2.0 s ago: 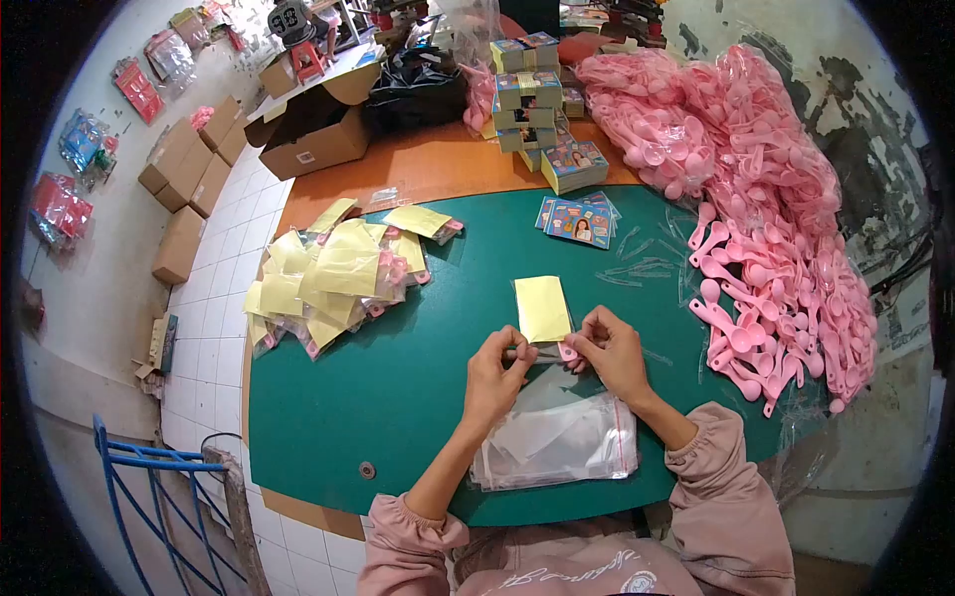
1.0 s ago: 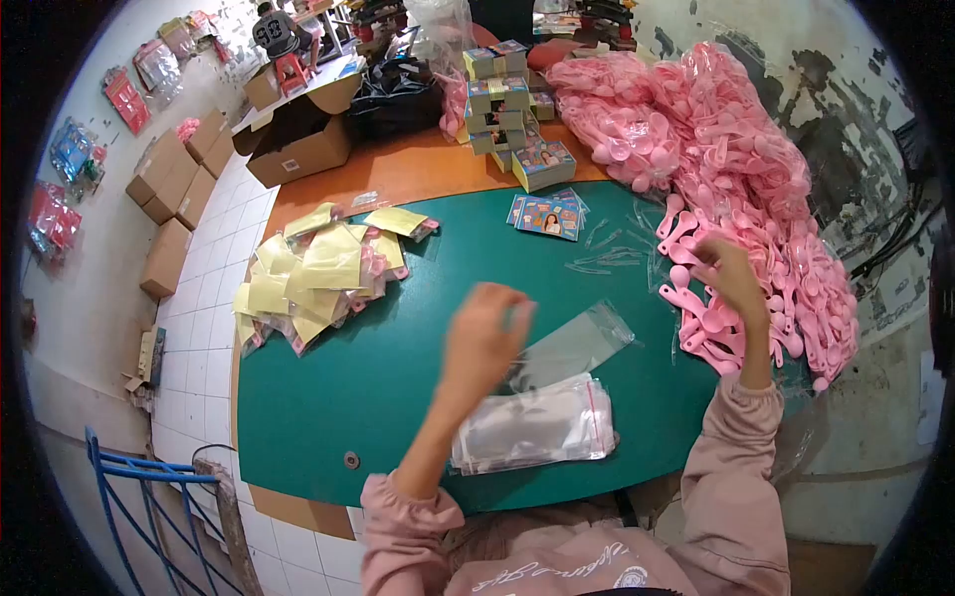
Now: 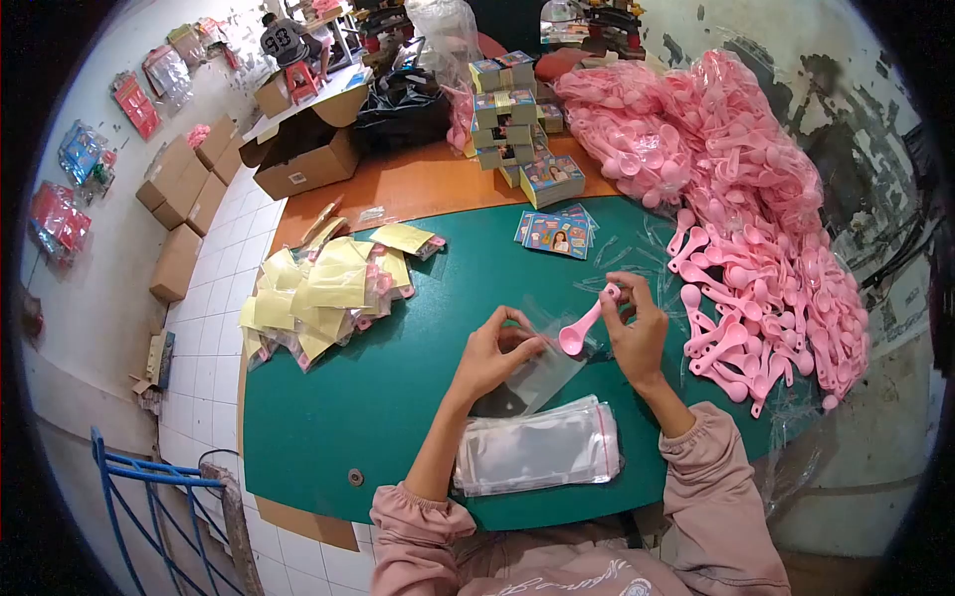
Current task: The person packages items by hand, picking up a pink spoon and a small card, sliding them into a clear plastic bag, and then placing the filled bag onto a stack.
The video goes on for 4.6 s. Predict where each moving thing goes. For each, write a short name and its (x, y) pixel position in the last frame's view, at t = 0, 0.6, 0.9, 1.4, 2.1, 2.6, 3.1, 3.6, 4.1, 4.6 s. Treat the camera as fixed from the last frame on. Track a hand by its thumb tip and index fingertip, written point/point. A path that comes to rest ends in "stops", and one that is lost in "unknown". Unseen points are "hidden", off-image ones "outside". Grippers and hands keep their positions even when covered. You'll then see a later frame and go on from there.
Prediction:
clear plastic bag: (543, 355) (533, 343) (533, 341) (534, 329) (490, 335) (504, 328) (524, 348) (531, 357) (538, 357) (548, 364)
pink plastic spoon: (586, 322) (576, 307) (576, 311) (543, 323) (486, 344) (500, 351) (502, 360) (510, 371) (518, 371) (537, 378)
picture card with yellow back: (558, 237) (558, 237) (558, 237) (558, 237) (558, 237) (560, 234) (569, 308) (550, 337) (541, 352) (545, 353)
left hand: (534, 340)/(530, 334) (537, 337)/(534, 328) (538, 339)/(535, 325) (536, 326)/(545, 315) (490, 295)/(509, 291) (495, 289)/(522, 299) (518, 308)/(526, 328) (542, 321)/(552, 313) (546, 322)/(555, 310) (535, 353)/(527, 325)
right hand: (607, 293)/(612, 280) (616, 290)/(624, 282) (612, 294)/(623, 284) (569, 293)/(581, 283) (517, 324)/(511, 295) (580, 228)/(580, 216) (587, 281)/(580, 271) (578, 317)/(571, 312) (586, 291)/(579, 294) (583, 342)/(575, 330)

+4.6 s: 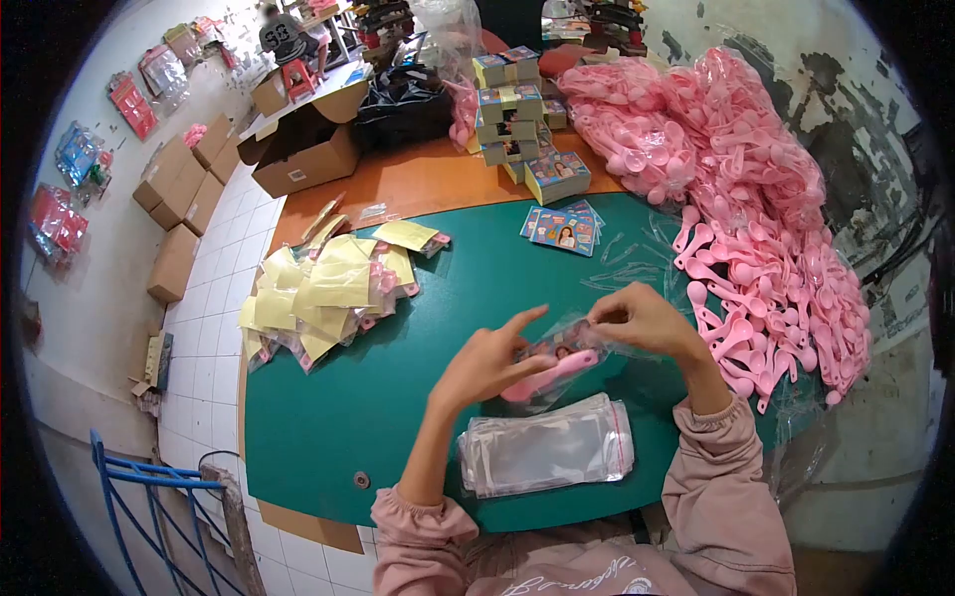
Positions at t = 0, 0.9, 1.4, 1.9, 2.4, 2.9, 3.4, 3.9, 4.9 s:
clear plastic bag: (558, 362) (559, 317) (551, 329) (556, 320) (557, 323) (555, 325) (555, 321) (561, 326) (562, 328)
pink plastic spoon: (548, 377) (559, 362) (565, 354) (566, 350) (566, 347) (561, 351) (566, 338) (574, 353) (571, 358)
picture card with yellow back: (555, 352) (555, 302) (551, 314) (558, 306) (556, 309) (554, 310) (555, 303) (561, 314) (561, 317)
left hand: (546, 352)/(537, 323) (547, 352)/(530, 314) (553, 370)/(522, 321) (535, 367)/(532, 341) (538, 376)/(538, 335) (538, 367)/(557, 362) (535, 357)/(554, 351) (548, 374)/(544, 366) (549, 369)/(541, 331)
right hand: (594, 339)/(585, 328) (597, 325)/(600, 303) (573, 335)/(570, 319) (558, 401)/(560, 379) (551, 402)/(560, 390) (794, 255)/(793, 241) (577, 360)/(582, 344) (587, 362)/(589, 357) (589, 335)/(589, 332)

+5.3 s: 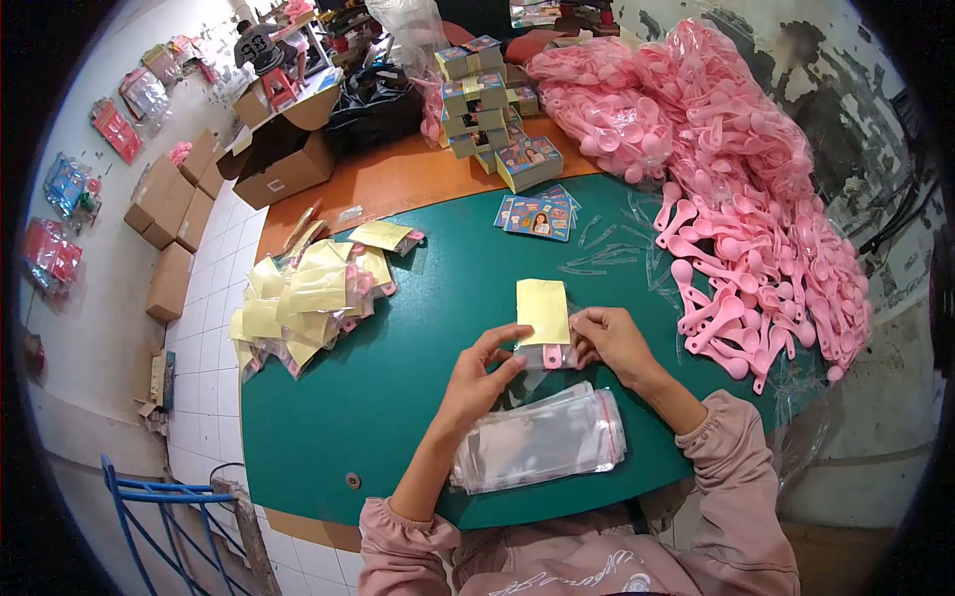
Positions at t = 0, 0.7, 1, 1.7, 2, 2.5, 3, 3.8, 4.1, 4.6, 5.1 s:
clear plastic bag: (543, 322) (334, 378) stops
pink plastic spoon: (552, 355) (352, 356) stops
picture card with yellow back: (542, 311) (327, 382) stops
clear plastic bag: (530, 383) (550, 336) (545, 356) (522, 356) (516, 358) (520, 341) (506, 317) (511, 328) (512, 339) (516, 341) (529, 353)
pink plastic spoon: hidden hidden hidden (564, 279) (566, 281) (536, 319) (495, 345) (495, 355) (495, 353) (496, 358) (503, 370)
picture card with yellow back: (537, 219) (537, 219) (537, 219) (537, 219) (537, 219) (537, 219) (535, 218) (559, 235) (558, 267) (566, 286) (551, 339)
left hand: (526, 362)/(525, 326) (521, 337)/(508, 314) (530, 340)/(526, 312) (525, 322)/(523, 318) (524, 317)/(526, 312) (516, 309)/(533, 308) (488, 288)/(517, 287) (495, 298)/(524, 299) (498, 298)/(526, 300) (507, 302)/(532, 309) (528, 321)/(546, 335)
right hand: (571, 321)/(564, 331) (613, 358)/(613, 340) (780, 240)/(786, 221) (596, 256)/(590, 244) (597, 261)/(593, 242) (557, 287)/(566, 265) (542, 229)/(540, 217) (581, 203)/(575, 199) (585, 234)/(574, 226) (591, 250)/(580, 245) (561, 302)/(557, 299)

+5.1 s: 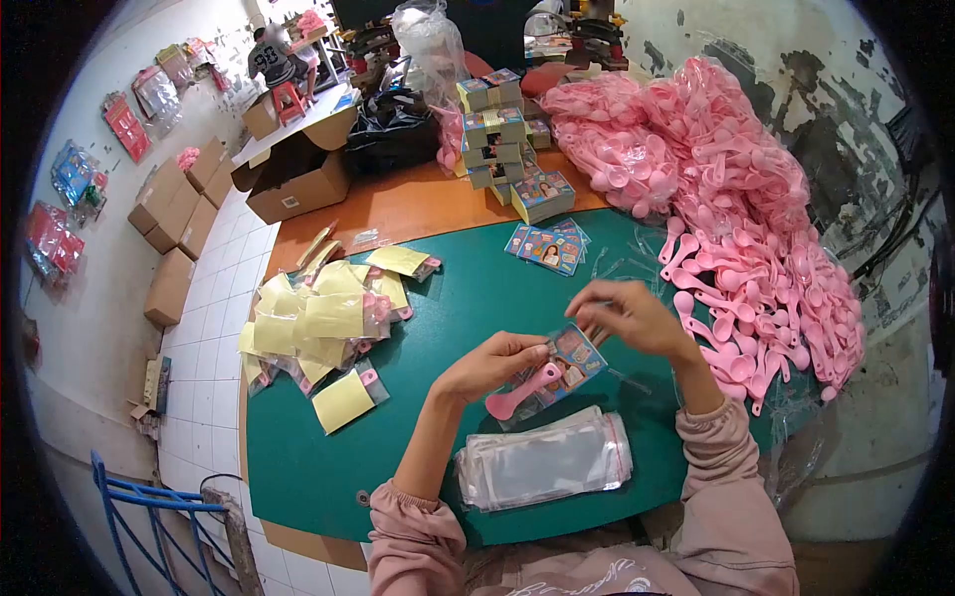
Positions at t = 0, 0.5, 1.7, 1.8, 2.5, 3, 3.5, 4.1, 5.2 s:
clear plastic bag: (545, 378) (549, 385) (533, 356) (528, 358) (533, 348) (533, 351) (526, 350) (536, 343) (294, 329)
pink plastic spoon: (521, 393) (527, 398) (554, 377) (556, 375) hidden hidden (542, 374) (554, 370) hidden
picture card with yellow back: (564, 365) (556, 382) (529, 344) (522, 344) (532, 337) (533, 339) (525, 338) (536, 334) (289, 324)
left hand: (546, 348)/(561, 361) (559, 355)/(565, 332) (527, 379)/(513, 351) (515, 386)/(488, 345) (514, 387)/(514, 356) (524, 391)/(518, 349) (518, 383)/(539, 364) (529, 386)/(520, 377) (321, 352)/(302, 330)
right hand: (578, 331)/(574, 328) (582, 359)/(576, 344) (560, 410)/(542, 381) (553, 399)/(539, 369) (534, 421)/(535, 398) (539, 417)/(542, 406) (619, 329)/(617, 315) (560, 375)/(565, 373) (745, 227)/(740, 220)

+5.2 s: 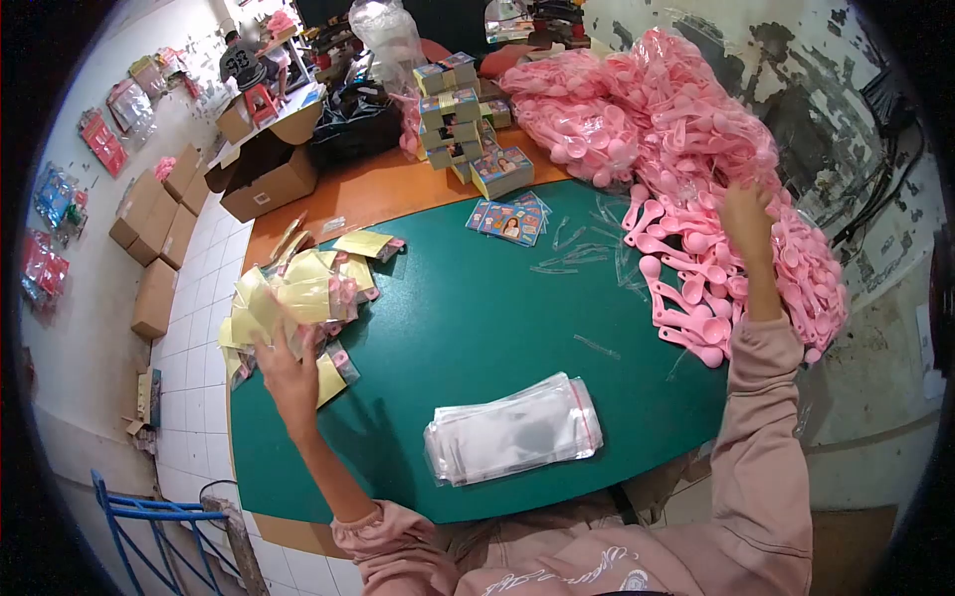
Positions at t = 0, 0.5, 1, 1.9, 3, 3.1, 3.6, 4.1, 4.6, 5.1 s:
clear plastic bag: (264, 314) (279, 353) stops
picture card with yellow back: (260, 310) (274, 351) stops
clear plastic bag: (515, 429) (525, 425) (528, 373) (492, 366) (471, 336) (475, 337) (482, 338) (505, 367) (496, 380) (519, 342)
pink plastic spoon: hidden (677, 240) (569, 296) (554, 320) (459, 373) (458, 372) (464, 372) (485, 380) (484, 390) (518, 351)
picture card with yellow back: (510, 223) (510, 223) (510, 223) (510, 223) (510, 223) (508, 222) (538, 254) (538, 338) (508, 368) (513, 334)
left hand: (291, 335)/(271, 315) (538, 399)/(532, 382) (512, 361)/(508, 354) (486, 348)/(483, 339) (455, 315)/(481, 324) (451, 312)/(479, 318) (466, 317)/(489, 317) (511, 327)/(520, 341) (514, 344)/(498, 292) (486, 367)/(491, 330)
right hand: (708, 187)/(703, 181) (676, 241)/(672, 230) (593, 269)/(584, 264) (575, 291)/(573, 288) (506, 286)/(486, 283) (509, 234)/(517, 222) (553, 235)/(547, 221) (542, 316)/(527, 303) (531, 355)/(520, 348) (538, 332)/(555, 331)

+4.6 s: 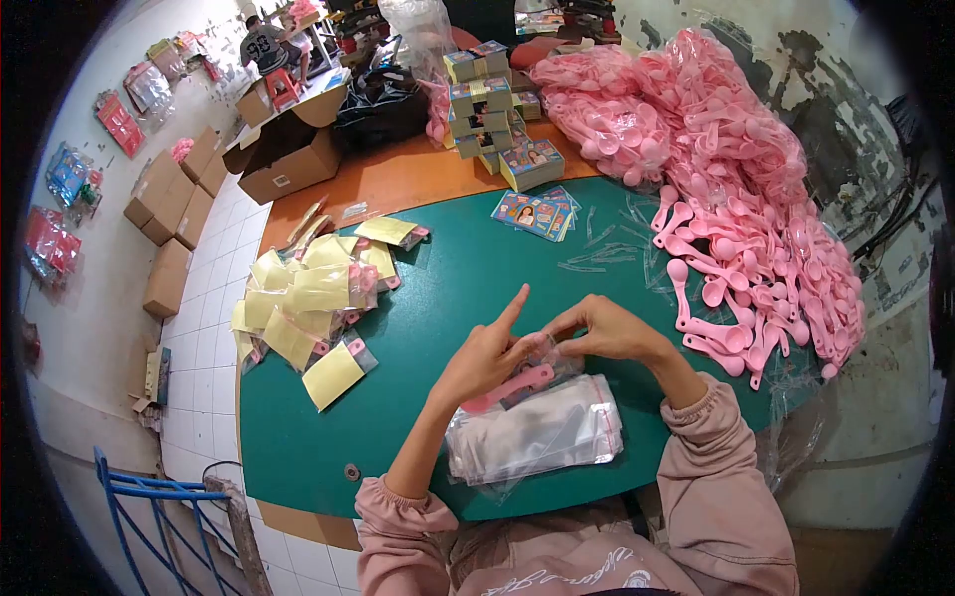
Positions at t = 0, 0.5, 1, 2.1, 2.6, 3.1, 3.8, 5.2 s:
clear plastic bag: (519, 378) (544, 341) (525, 304) (520, 305) (513, 309) (528, 312) (524, 312) (328, 320)
pink plastic spoon: (507, 389) (544, 350) (545, 324) (537, 323) (526, 332) (544, 329) (543, 340) (355, 320)
picture card with yellow back: (531, 367) (537, 332) (521, 286) (517, 290) (511, 291) (524, 295) (521, 302) (321, 320)
left hand: (541, 342)/(526, 288) (510, 365)/(517, 327) (521, 333)/(505, 308) (501, 344)/(497, 311) (501, 341)/(520, 329) (508, 346)/(516, 334) (512, 352)/(504, 350) (459, 365)/(448, 355)
right hand: (558, 355)/(546, 347) (566, 332)/(584, 332) (555, 353)/(538, 312) (516, 375)/(517, 359) (613, 282)/(615, 271) (554, 345)/(556, 332) (553, 336)/(559, 338) (668, 311)/(679, 288)

